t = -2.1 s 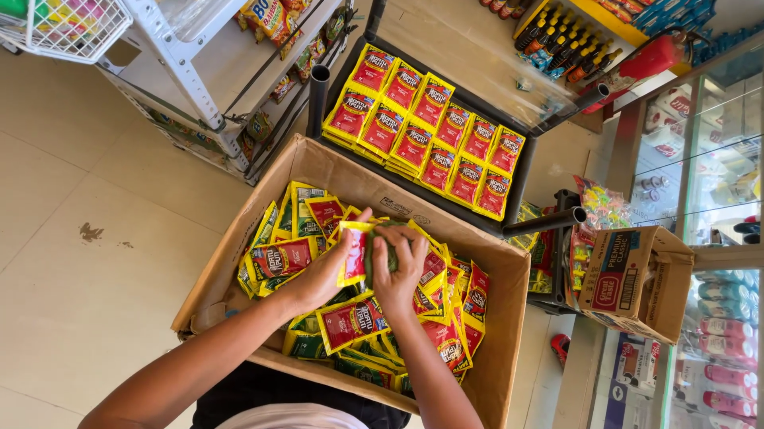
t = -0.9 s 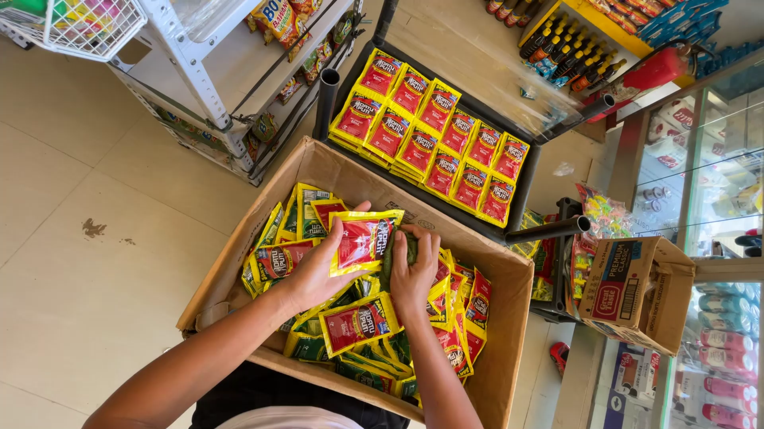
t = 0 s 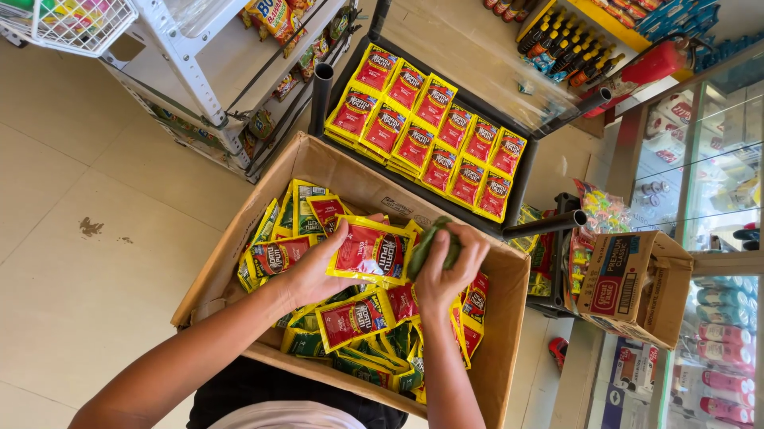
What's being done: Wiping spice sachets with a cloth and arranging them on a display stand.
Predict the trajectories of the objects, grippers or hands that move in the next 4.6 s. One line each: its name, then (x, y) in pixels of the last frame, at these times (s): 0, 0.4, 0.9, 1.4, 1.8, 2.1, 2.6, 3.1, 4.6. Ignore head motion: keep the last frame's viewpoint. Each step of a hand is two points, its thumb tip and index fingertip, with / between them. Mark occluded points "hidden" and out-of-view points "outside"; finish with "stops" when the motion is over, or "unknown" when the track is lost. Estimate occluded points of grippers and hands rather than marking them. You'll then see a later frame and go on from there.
green cloth: (430, 245) (410, 239) (415, 271) (379, 257) (381, 257) (355, 253) (364, 255) (354, 269) (365, 245)
bunch of red and yellow sachets: (371, 250) (361, 244) (374, 240) (370, 242) (355, 251) (359, 247) (364, 243) (362, 236) (363, 237)
left hand: (347, 210)/(383, 219) (334, 208)/(370, 203) (346, 212)/(379, 213) (368, 223)/(379, 212) (351, 215)/(374, 214) (350, 216)/(389, 231) (340, 212)/(372, 210) (326, 206)/(355, 201) (350, 208)/(383, 213)
right hand: (443, 231)/(448, 223) (406, 222)/(416, 216) (406, 237)/(413, 228) (365, 264)/(370, 242) (379, 242)/(383, 230) (348, 253)/(357, 228) (355, 250)/(364, 230) (339, 271)/(346, 245) (350, 238)/(365, 224)

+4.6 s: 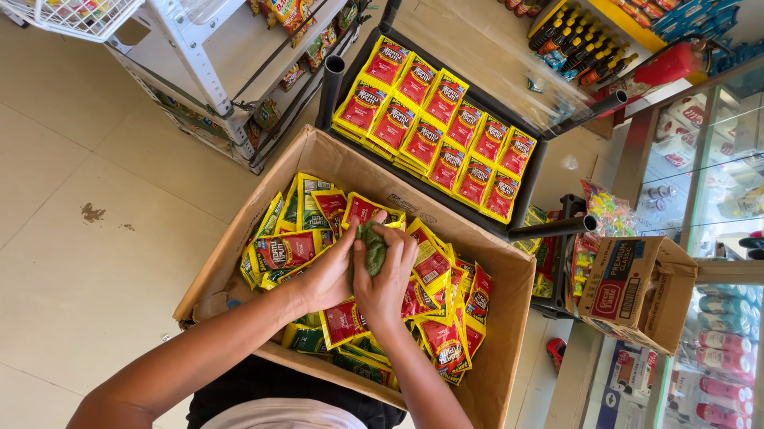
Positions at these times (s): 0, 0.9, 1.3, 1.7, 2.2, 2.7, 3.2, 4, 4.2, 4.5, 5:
green cloth: (371, 247) (373, 248) (379, 251) (384, 239) (395, 245) (415, 247) (429, 294) (431, 285) (426, 285) (432, 262) (400, 275)
bunch of red and yellow sachets: (370, 238) (366, 233) (367, 235) (363, 249) (368, 260) (375, 252) (374, 264) (406, 249) (403, 247) (391, 242) (381, 258)
left hand: (358, 209)/(392, 214) (351, 202)/(373, 194) (347, 203)/(371, 195) (358, 204)/(389, 199) (377, 221)/(399, 214) (356, 219)/(383, 205) (356, 218)/(376, 229) (392, 267)/(409, 237) (397, 268)/(407, 236) (379, 247)/(389, 236) (373, 262)/(381, 264)
right hand: (356, 239)/(373, 225) (353, 260)/(371, 230) (359, 255)/(377, 230) (373, 228)/(385, 216) (391, 234)/(401, 222) (411, 232)/(407, 211) (426, 275)/(409, 258) (441, 244)/(424, 221) (443, 240)/(427, 216) (457, 239)/(441, 212) (387, 264)/(382, 255)

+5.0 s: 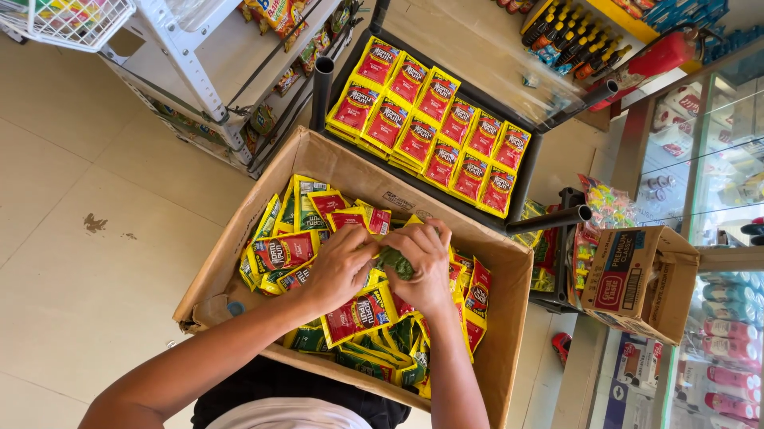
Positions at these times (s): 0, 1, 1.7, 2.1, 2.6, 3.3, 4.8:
green cloth: (396, 262) (395, 256) (402, 253) (362, 284) (358, 293) (385, 254) (375, 253)
bunch of red and yellow sachets: (377, 248) (377, 251) (379, 249) (372, 268) (365, 269) (362, 262) (357, 253)
left hand: (370, 253)/(378, 254) (371, 258)/(373, 258) (374, 259)/(377, 258) (368, 296)/(390, 243) (375, 300)/(397, 240) (362, 232)/(394, 219) (374, 218)/(387, 215)
right hand: (383, 252)/(378, 243) (390, 257)/(378, 233) (396, 254)/(384, 230) (353, 281)/(344, 257) (339, 288)/(341, 272) (383, 239)/(405, 218) (386, 243)/(397, 226)

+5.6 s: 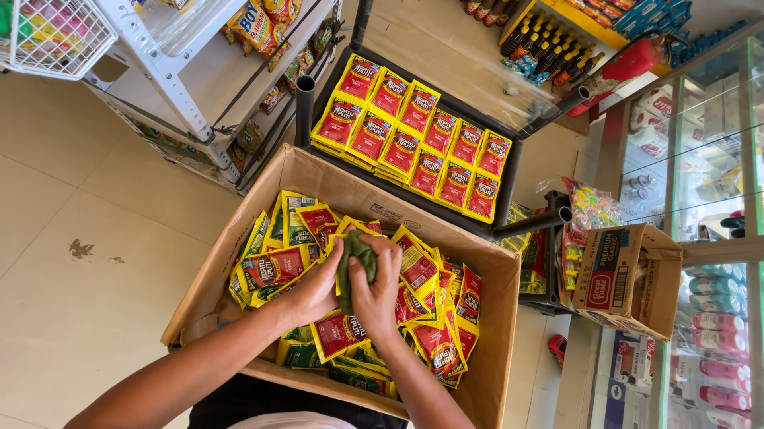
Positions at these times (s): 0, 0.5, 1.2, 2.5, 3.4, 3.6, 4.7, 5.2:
green cloth: (356, 262) (363, 256) (358, 257) (374, 252) (377, 254) (371, 256) (359, 254) (358, 255)
left hand: (348, 224)/(383, 242) (351, 226)/(384, 236) (347, 231)/(380, 245) (347, 247)/(380, 249) (363, 237)/(373, 228) (356, 235)/(366, 245) (346, 227)/(367, 222) (336, 239)/(372, 245)
right hand: (355, 257)/(361, 235) (367, 245)/(369, 226) (360, 249)/(364, 222) (372, 243)/(381, 224) (378, 244)/(386, 230) (373, 244)/(382, 231) (354, 250)/(368, 228) (353, 251)/(365, 228)

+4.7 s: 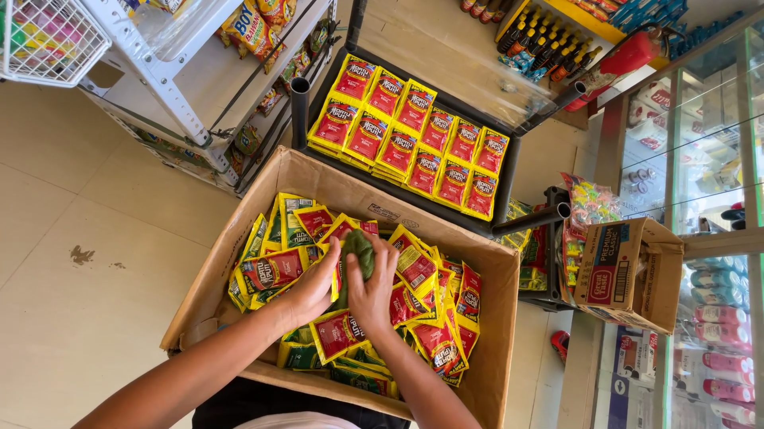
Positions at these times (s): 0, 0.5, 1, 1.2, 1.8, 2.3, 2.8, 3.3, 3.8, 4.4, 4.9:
left hand: (342, 227)/(363, 223) (333, 239)/(369, 245) (350, 223)/(361, 232) (346, 230)/(365, 227) (345, 231)/(363, 231) (348, 225)/(363, 229) (335, 231)/(362, 227) (325, 230)/(350, 224) (323, 233)/(349, 229) stops

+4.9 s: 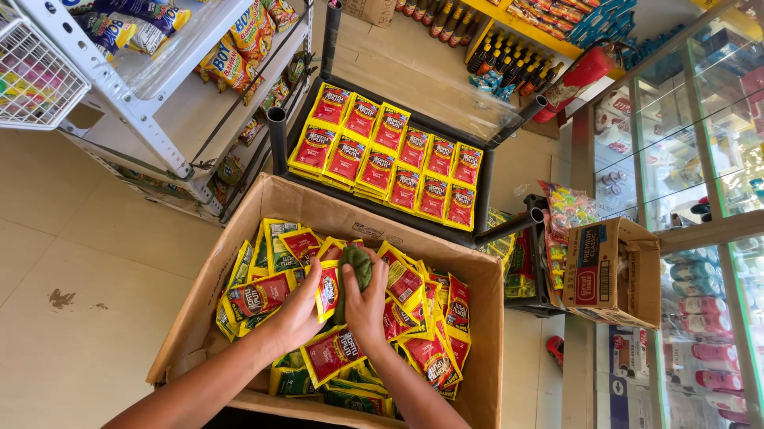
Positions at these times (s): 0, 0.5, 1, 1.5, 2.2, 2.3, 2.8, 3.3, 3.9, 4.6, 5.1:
green cloth: (355, 269) (354, 268) (359, 268) (383, 267) (389, 284) (388, 286) (400, 303) (433, 292) (400, 287) (366, 300) (396, 280)
bunch of red and yellow sachets: (327, 290) (328, 290) (330, 291) (334, 282) (317, 275) (319, 278) (318, 290) (374, 285) (370, 270) (363, 290) (363, 294)
left hand: (314, 250)/(340, 243) (318, 262)/(347, 248) (316, 262)/(343, 248) (298, 244)/(338, 234) (268, 232)/(319, 220) (270, 234)/(323, 226) (279, 233)/(331, 229) (353, 288)/(344, 242) (364, 290)/(359, 287) (362, 312)/(369, 291) (369, 303)/(364, 304)
right hand: (349, 265)/(361, 248) (346, 266)/(359, 249) (350, 266)/(362, 250) (371, 257)/(377, 241) (379, 285)/(381, 251) (378, 286)/(377, 253) (392, 304)/(379, 275) (432, 272)/(432, 252) (401, 271)/(412, 245) (350, 303)/(379, 276) (389, 278)/(425, 261)

